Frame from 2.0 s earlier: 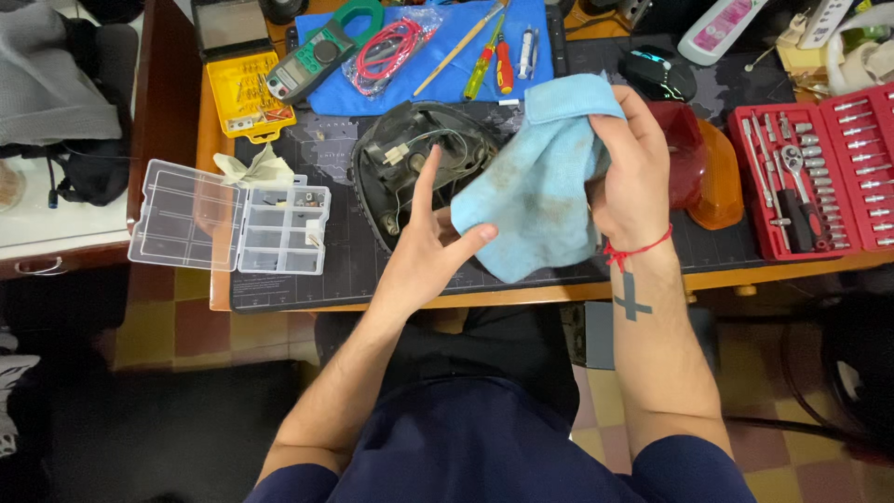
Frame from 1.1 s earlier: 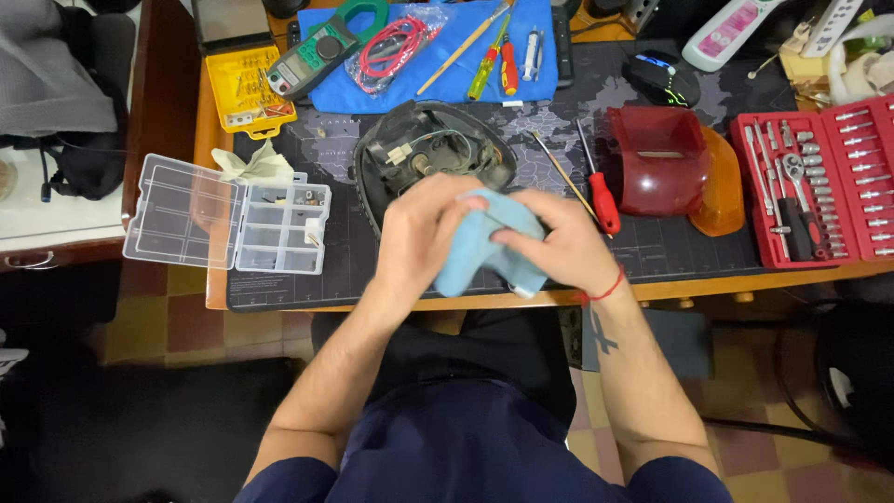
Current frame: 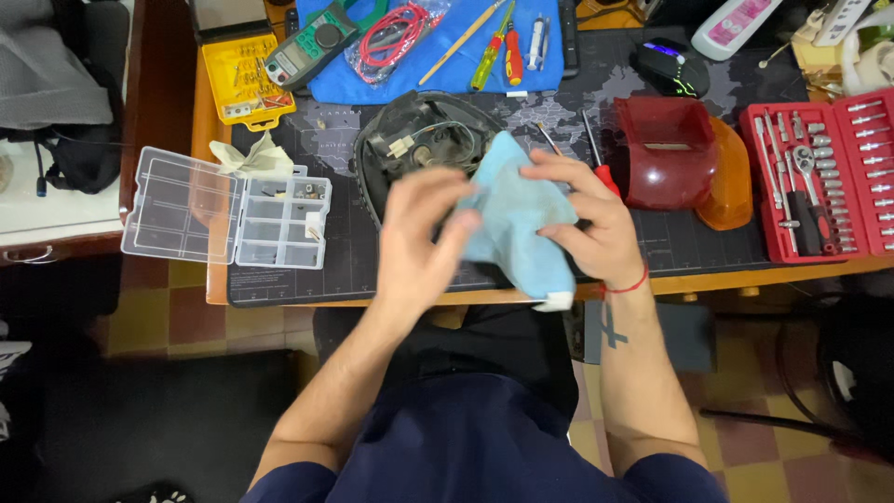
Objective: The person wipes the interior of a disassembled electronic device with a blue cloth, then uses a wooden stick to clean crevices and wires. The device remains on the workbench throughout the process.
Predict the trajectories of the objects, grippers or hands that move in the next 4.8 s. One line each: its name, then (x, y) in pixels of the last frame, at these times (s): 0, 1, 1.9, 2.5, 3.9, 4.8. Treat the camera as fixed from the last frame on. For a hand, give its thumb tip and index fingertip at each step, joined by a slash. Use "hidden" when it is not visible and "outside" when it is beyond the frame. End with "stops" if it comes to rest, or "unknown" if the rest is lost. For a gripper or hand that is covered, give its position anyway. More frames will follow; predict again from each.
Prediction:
light blue cloth: (514, 212) (459, 213) (502, 241) (471, 251) (485, 240) (463, 235)
left hand: (476, 212)/(477, 190) (372, 179)/(358, 141) (374, 202)/(365, 146) (378, 210)/(358, 141) (385, 209)/(369, 143) (387, 211)/(369, 146)
right hand: (532, 231)/(540, 224) (468, 217)/(451, 202) (498, 228)/(480, 211) (457, 226)/(446, 208) (474, 212)/(467, 194) (456, 208)/(450, 192)

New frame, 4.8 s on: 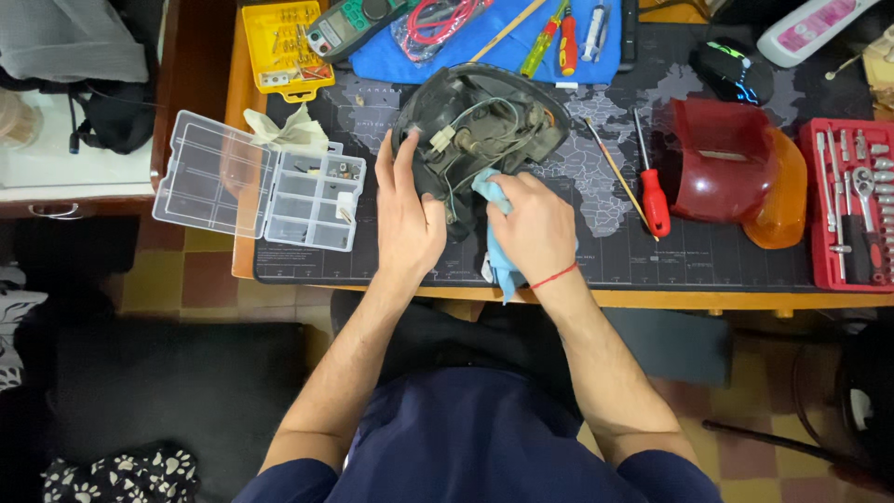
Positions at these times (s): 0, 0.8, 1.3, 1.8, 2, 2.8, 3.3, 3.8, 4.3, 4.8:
light blue cloth: (499, 231) (549, 221) (554, 227) (553, 231) (534, 243) (541, 228) (547, 251) (542, 240) (559, 253) (530, 225)
left hand: (426, 199)/(415, 130) (425, 199)/(409, 122) (423, 198)/(405, 123) (425, 194)/(407, 121) (424, 193)/(405, 120) (451, 187)/(467, 183) (481, 194)/(475, 171) (482, 192)/(475, 170) (485, 196)/(479, 171) (479, 197)/(472, 178)
right hand: (495, 201)/(490, 185) (544, 204)/(532, 182) (545, 203)/(533, 185) (541, 207)/(531, 187) (519, 220)/(504, 205) (533, 201)/(529, 178) (533, 221)/(521, 206) (529, 208)/(525, 188) (545, 226)/(534, 207) (526, 210)/(527, 188)

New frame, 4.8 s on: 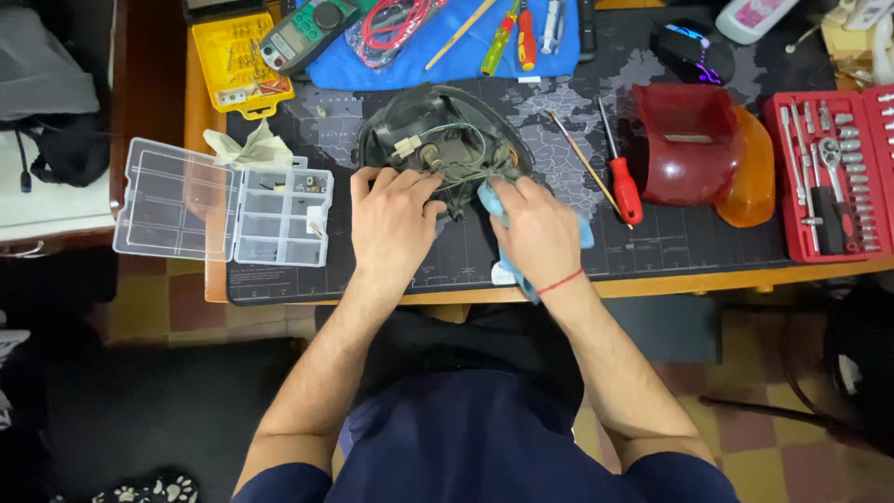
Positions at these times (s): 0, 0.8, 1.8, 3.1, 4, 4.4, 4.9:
light blue cloth: (500, 224) (493, 200) (505, 207) (510, 205) (514, 167) (548, 185) (539, 211)
black lamp housing with wires: (444, 151) (441, 150) (442, 153) (444, 151) (432, 158) stops
left hand: (446, 200)/(437, 182) (439, 197)/(434, 188) (439, 200)/(433, 187) (449, 193)/(436, 191) (426, 198)/(418, 200) (444, 197)/(421, 193) (456, 191)/(450, 179)
right hand: (494, 209)/(493, 187) (488, 189)/(496, 186) (507, 209)/(502, 182) (515, 207)/(516, 173) (530, 174)/(504, 160) (564, 192)/(545, 183) (540, 201)/(519, 180)

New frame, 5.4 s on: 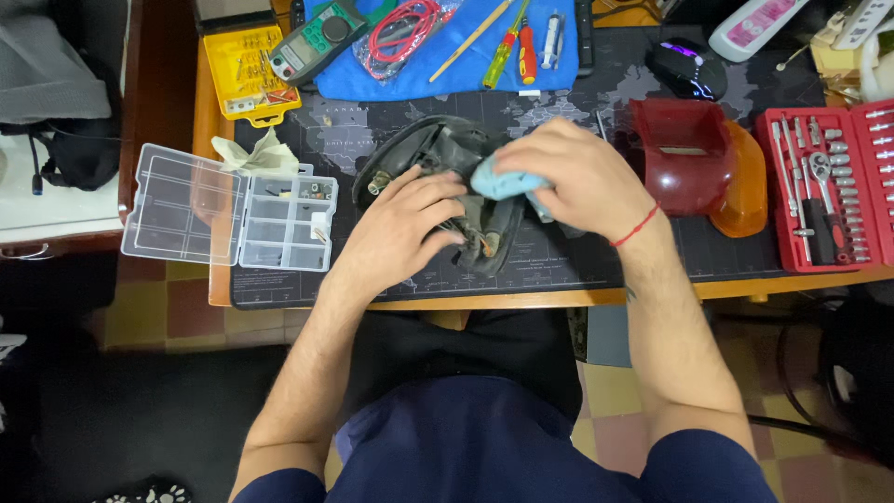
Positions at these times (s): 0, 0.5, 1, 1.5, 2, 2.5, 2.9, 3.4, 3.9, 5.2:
light blue cloth: (506, 179) (514, 175) (519, 173) (528, 181) (559, 179) (578, 211) (542, 216) (540, 160) (516, 184) (506, 216)
black lamp housing with wires: (444, 190) (442, 189) (440, 188) (441, 190) (444, 190) (455, 177) (461, 173) (452, 176) (450, 174) (458, 177)
left hand: (467, 238)/(464, 214) (461, 235)/(458, 214) (462, 232)/(455, 213) (462, 233)/(454, 219) (453, 236)/(451, 225) (488, 204)/(472, 185) (483, 247)/(482, 245) (484, 240)/(469, 239) (473, 227)/(487, 205) (477, 213)/(478, 209)
right hand: (533, 177)/(499, 167) (542, 184)/(508, 182) (534, 205)/(495, 212) (533, 234)/(492, 240) (573, 166)/(553, 140) (600, 186)/(597, 159) (551, 198)/(543, 174) (553, 144)/(541, 110) (517, 174)/(505, 148) (488, 224)/(478, 194)

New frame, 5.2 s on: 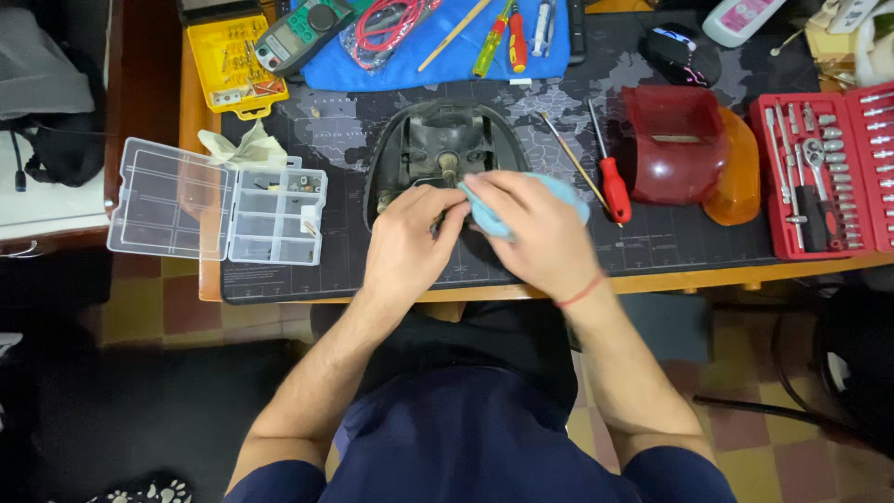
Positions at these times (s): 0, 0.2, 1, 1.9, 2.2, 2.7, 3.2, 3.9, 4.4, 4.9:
light blue cloth: (496, 207) (500, 211) (523, 218) (455, 124) (483, 121) (495, 97) (582, 86) (481, 158) (478, 151) (481, 148)
left hand: (466, 204)/(468, 200) (464, 203)/(472, 198) (431, 227)/(434, 179) (442, 217)/(443, 212) (438, 208)/(440, 205) (444, 215)/(441, 212) (373, 194)/(362, 169) (379, 197)/(369, 162) (384, 201)/(371, 167) (374, 202)/(365, 171)
right hand: (478, 215)/(467, 184) (508, 201)/(482, 185) (540, 205)/(511, 180) (476, 127)/(445, 124) (476, 144)/(439, 162) (455, 141)/(439, 154) (612, 73)/(584, 45) (430, 202)/(420, 191) (417, 187)/(413, 186) (408, 196)/(419, 193)

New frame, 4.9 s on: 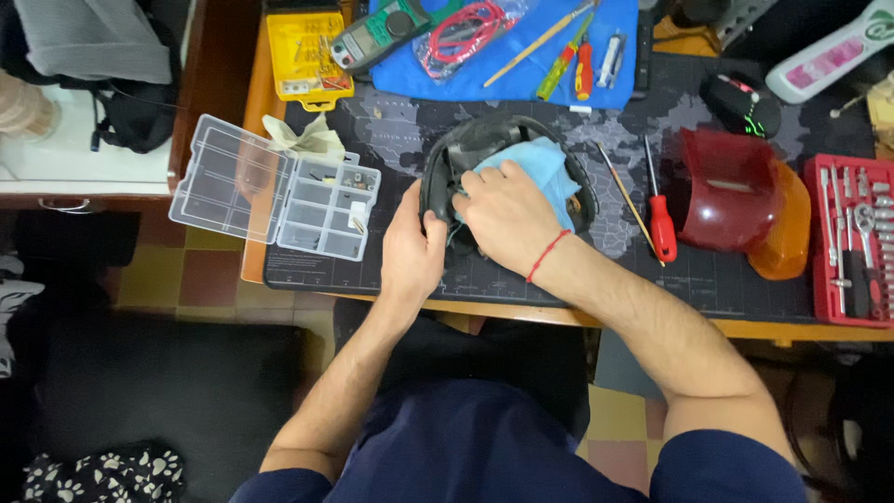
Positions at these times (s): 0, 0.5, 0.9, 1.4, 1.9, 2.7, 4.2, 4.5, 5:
light blue cloth: (538, 170) (539, 172) (539, 179) (538, 174) (542, 175) (597, 171) (683, 205) (650, 224) (595, 241)
left hand: (428, 209)/(422, 177) (437, 210)/(432, 176) (436, 211)/(433, 175) (432, 214)/(430, 178) (436, 216)/(433, 180) (436, 220)/(433, 179) (420, 219)/(408, 165) (520, 235)/(520, 177) (505, 221)/(503, 203)
right hand: (459, 207)/(468, 206) (471, 201)/(471, 205) (473, 206)/(470, 202) (475, 199)/(479, 208) (472, 206)/(476, 207) (597, 159)/(585, 126) (735, 194)/(738, 181) (678, 202)/(688, 194) (587, 228)/(609, 211)

